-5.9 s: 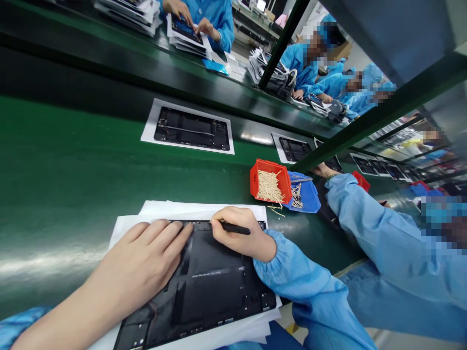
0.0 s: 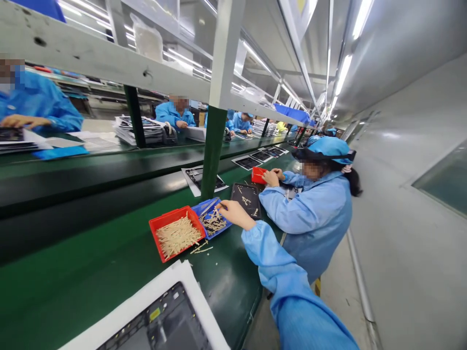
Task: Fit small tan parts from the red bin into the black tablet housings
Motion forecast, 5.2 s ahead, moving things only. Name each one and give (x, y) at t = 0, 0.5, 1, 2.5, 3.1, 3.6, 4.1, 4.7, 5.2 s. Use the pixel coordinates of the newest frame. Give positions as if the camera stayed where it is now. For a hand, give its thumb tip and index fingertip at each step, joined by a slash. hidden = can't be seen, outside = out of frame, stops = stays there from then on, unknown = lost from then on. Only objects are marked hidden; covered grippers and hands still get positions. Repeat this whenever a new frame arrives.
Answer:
black tweezers: hidden hidden (224, 206) (225, 208) (237, 200) (221, 211) (208, 228) (212, 219) (210, 222)
right hand: (220, 208)/(216, 210) (207, 218)/(211, 211) (217, 209)/(218, 213) (209, 211)/(214, 211) (223, 199)/(223, 203) (205, 213)/(210, 221) (198, 227)/(195, 230) (194, 222)/(200, 231) (197, 223)/(200, 231)

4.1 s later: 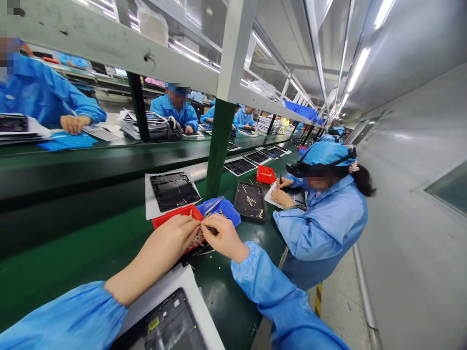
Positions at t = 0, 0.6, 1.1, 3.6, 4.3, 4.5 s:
black tweezers: (211, 229) (216, 220) (214, 223) (159, 287) (135, 331) (123, 346)
right hand: (201, 228)/(198, 231) (198, 223)/(203, 233) (200, 224)/(203, 232) (123, 294)/(130, 307) outside outside

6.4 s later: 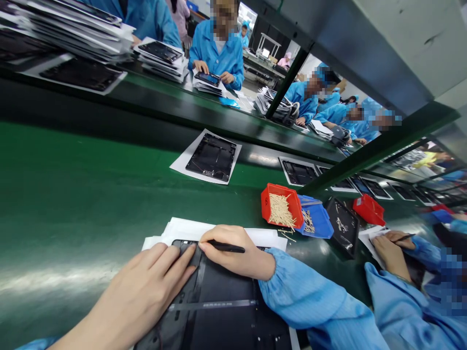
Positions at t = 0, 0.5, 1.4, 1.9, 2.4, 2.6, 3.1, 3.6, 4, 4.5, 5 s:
black tweezers: (223, 247) (220, 249) (234, 243) (234, 238) (234, 239) (233, 242) (233, 245) (233, 253) (240, 243) stops
left hand: (188, 268)/(192, 248) (183, 266)/(194, 248) (173, 276)/(198, 259) (179, 273)/(197, 256) (187, 271)/(206, 251) (186, 274)/(206, 250) (185, 270)/(205, 248) (189, 267)/(207, 249) stops
right hand: (199, 247)/(197, 249) (197, 247)/(199, 253) (212, 241)/(210, 247) (213, 238)/(211, 243) (214, 237)/(210, 243) (213, 239)/(211, 247) (215, 240)/(212, 248) (213, 251)/(211, 255) (217, 241)/(219, 250) (221, 238)/(216, 243) (221, 238)/(217, 244)

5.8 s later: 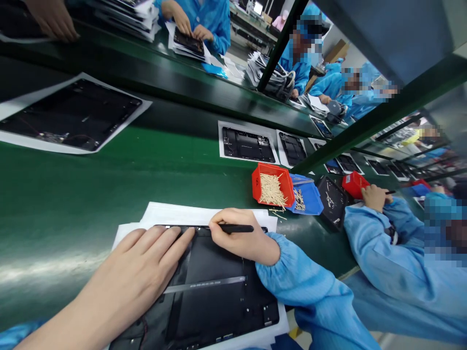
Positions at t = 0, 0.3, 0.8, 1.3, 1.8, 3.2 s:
black tweezers: (232, 228) (229, 232) (234, 233) (228, 238) (214, 230) (282, 204)
left hand: (172, 252)/(195, 232) (174, 253)/(187, 237) (170, 254)/(182, 239) (169, 243)/(177, 220) (174, 230)/(182, 228) unknown
right hand: (210, 225)/(210, 234) (203, 230)/(203, 234) (210, 227)/(210, 235) (201, 236)/(200, 241) (188, 229)/(187, 234) (262, 194)/(254, 197)

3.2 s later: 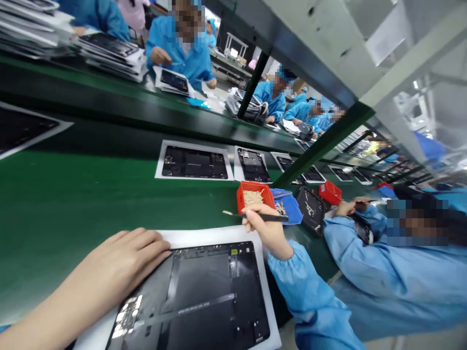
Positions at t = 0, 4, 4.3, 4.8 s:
black tweezers: (263, 217) (279, 207) (270, 212) (273, 211)
right hand: (244, 210)/(238, 214) (263, 201)/(266, 211) (260, 206)/(262, 214) (263, 205)/(266, 214)

